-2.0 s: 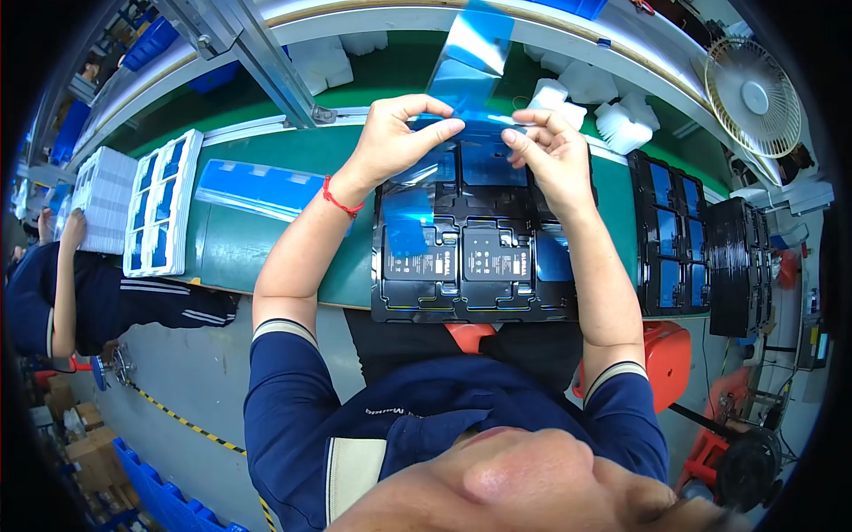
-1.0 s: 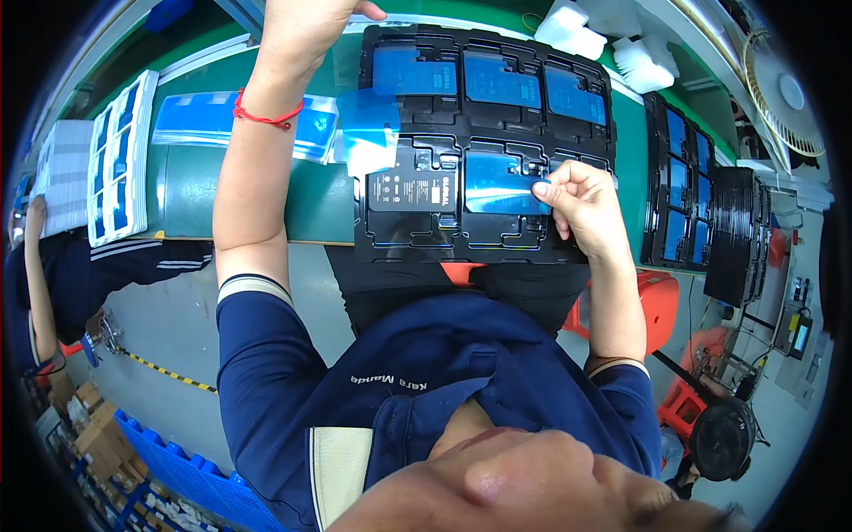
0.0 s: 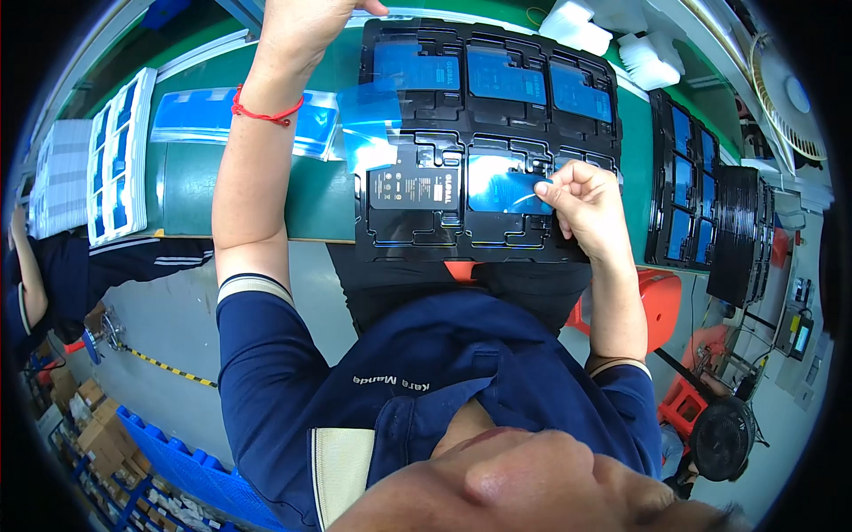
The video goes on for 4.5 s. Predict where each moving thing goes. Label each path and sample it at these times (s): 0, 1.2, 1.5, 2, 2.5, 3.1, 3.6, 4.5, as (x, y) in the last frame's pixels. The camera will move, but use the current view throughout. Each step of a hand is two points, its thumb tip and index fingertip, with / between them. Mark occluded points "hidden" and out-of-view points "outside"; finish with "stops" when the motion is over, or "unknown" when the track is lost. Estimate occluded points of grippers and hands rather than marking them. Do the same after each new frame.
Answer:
clear backing strip with blue films: hidden (411, 36) (460, 10) (450, 65) (442, 3) (461, 37) outside (434, 12)
blue protective film piece: hidden hidden hidden (490, 31) (586, 13) (496, 36) (426, 155) (412, 176)
right hand: (539, 185)/(549, 193) (533, 79)/(560, 48) (475, 49)/(496, 11) (515, 39)/(522, 28) (612, 26)/(629, 13) (522, 41)/(536, 23) (474, 160)/(488, 169) (448, 176)/(464, 183)

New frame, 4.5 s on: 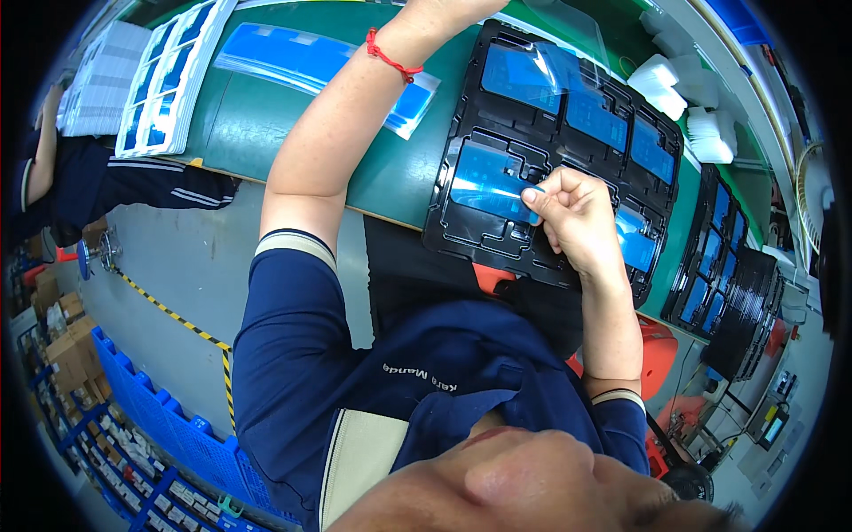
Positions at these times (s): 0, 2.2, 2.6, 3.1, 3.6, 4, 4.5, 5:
black plastic battery tray: (566, 162) (571, 158) (598, 167) (711, 279) (713, 267) (713, 255) stops
clear backing strip with blue films: (559, 37) outside outside outside stops
blue protective film piece: hidden (570, 208) (595, 223) (704, 287) (707, 263) (705, 250) stops
blue protective film piece: (490, 181) (469, 182) (482, 174) (700, 225) (718, 216) (714, 202) stops
right hand: (524, 191)/(537, 202) (669, 209)/(667, 205) (697, 247)/(698, 216) (712, 359)/(717, 347) (689, 318)/(691, 319) (693, 307)/(694, 317) (689, 303)/(692, 332) (685, 300)/(691, 331)

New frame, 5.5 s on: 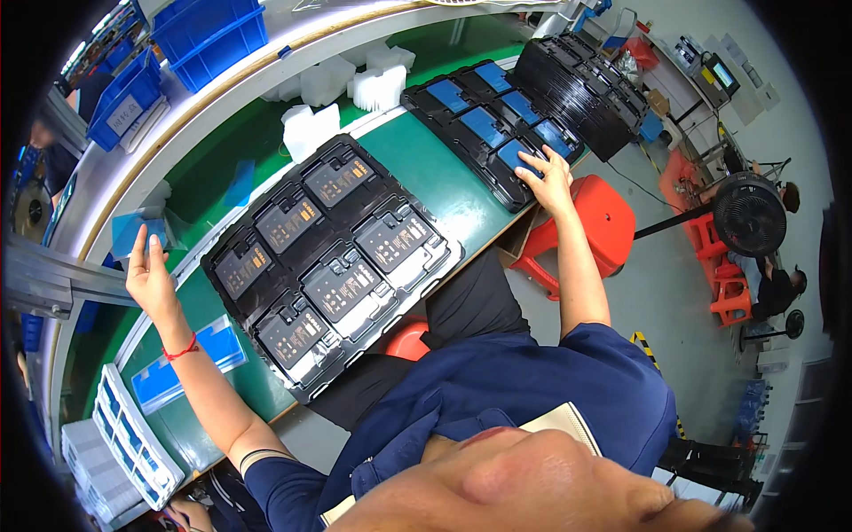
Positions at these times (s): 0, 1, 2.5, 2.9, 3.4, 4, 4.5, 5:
clear backing strip with blue films: (176, 223) (177, 223) (186, 225) (208, 211) (238, 225) (230, 227) (223, 229) (201, 237)
blue protective film piece: hidden hidden hidden hidden hidden hidden (239, 215) (269, 138)
left hand: (152, 236)/(143, 225) (154, 243)/(145, 232) (174, 238)/(159, 220) (206, 230)/(184, 202) (240, 240)/(212, 187) (220, 237)/(189, 192) (227, 249)/(210, 188) (178, 238)/(171, 212)
right hand: (518, 172)/(523, 154) (479, 83)/(485, 71) (487, 107)/(520, 101) (312, 182)/(290, 149) (253, 223)/(245, 215) (259, 215)/(252, 194) (261, 205)/(258, 206) (294, 129)/(292, 137)

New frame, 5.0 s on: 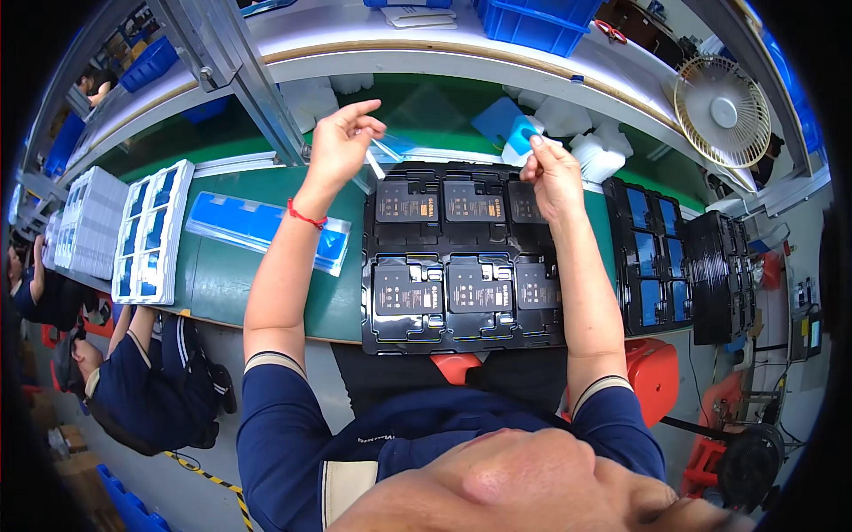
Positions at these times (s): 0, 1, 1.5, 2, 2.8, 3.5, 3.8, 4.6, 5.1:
clear backing strip with blue films: (389, 146) (433, 257) (439, 280) (437, 281) (444, 282) (476, 255) (465, 271) hidden hidden
blue protective film piece: (507, 126) (512, 150) (532, 205) (532, 206) (528, 203) hidden hidden (530, 206) (530, 206)
left hand: (368, 129)/(379, 103) (457, 203)/(465, 193) (458, 232)/(464, 216) (457, 231)/(462, 216) (462, 232)/(468, 212) (481, 185)/(482, 164) (495, 204)/(489, 164) (373, 214)/(363, 198) (364, 216)/(356, 204)
right hand: (533, 139)/(525, 142) (536, 162)/(545, 164) (554, 203)/(563, 207) (553, 202)/(561, 207) (552, 205)/(561, 206) (500, 227)/(505, 177) (487, 231)/(476, 208) (660, 332)/(657, 320) (623, 332)/(617, 330)

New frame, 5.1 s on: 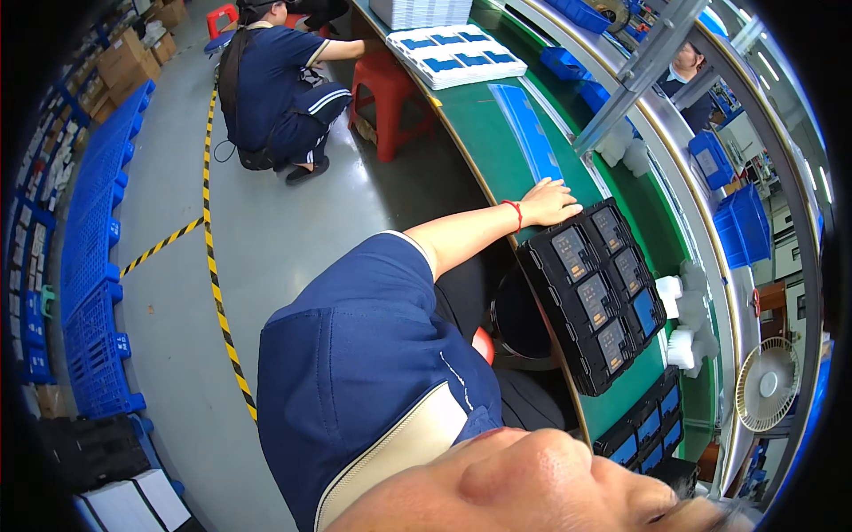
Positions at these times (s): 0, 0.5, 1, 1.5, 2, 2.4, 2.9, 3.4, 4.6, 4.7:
clear backing strip with blue films: hidden hidden hidden (526, 141) (526, 141) (527, 143) (627, 157) (601, 198) (606, 194) (607, 218)
blue protective film piece: hidden hidden hidden hidden hidden hidden hidden hidden (661, 259) (642, 253)
left hand: (577, 209)/(573, 202) (561, 202)/(556, 193) (549, 174)/(547, 165) (529, 176)/(517, 145) (537, 180)/(535, 156) (535, 171)/(532, 161) (632, 154)/(627, 148) (633, 236)/(627, 230) (617, 185)/(624, 183) (622, 216)/(628, 211)
right hand: (562, 474)/(558, 470) (528, 466)/(520, 460) (531, 453)/(523, 452) (513, 462)/(508, 461) (524, 463)/(525, 463) (556, 420)/(558, 414) (641, 292)/(645, 277) (631, 245)/(637, 240) (663, 257)/(682, 253) (639, 252)/(667, 236)

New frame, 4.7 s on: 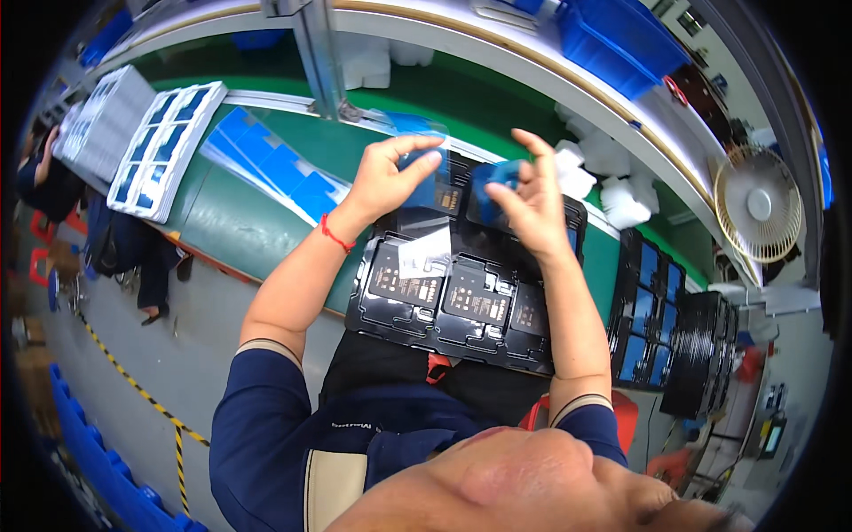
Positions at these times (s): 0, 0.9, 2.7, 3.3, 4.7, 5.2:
clear backing strip with blue films: (421, 180) (422, 174) (411, 182) (447, 207) (467, 191) (338, 106)
blue protective film piece: (498, 184) (477, 179) (495, 209) hidden hidden (494, 212)
blue protective film piece: hidden hidden hidden hidden (481, 193) (487, 167)
left hand: (436, 159)/(441, 142) (444, 170)/(444, 165) (419, 148)/(428, 124) (457, 199)/(470, 140) (456, 194)/(455, 187) (331, 97)/(327, 80)
right hand: (492, 186)/(518, 132) (507, 181)/(514, 184) (519, 218)/(528, 220) (477, 212)/(497, 177) (497, 205)/(519, 174) (512, 177)/(516, 182)

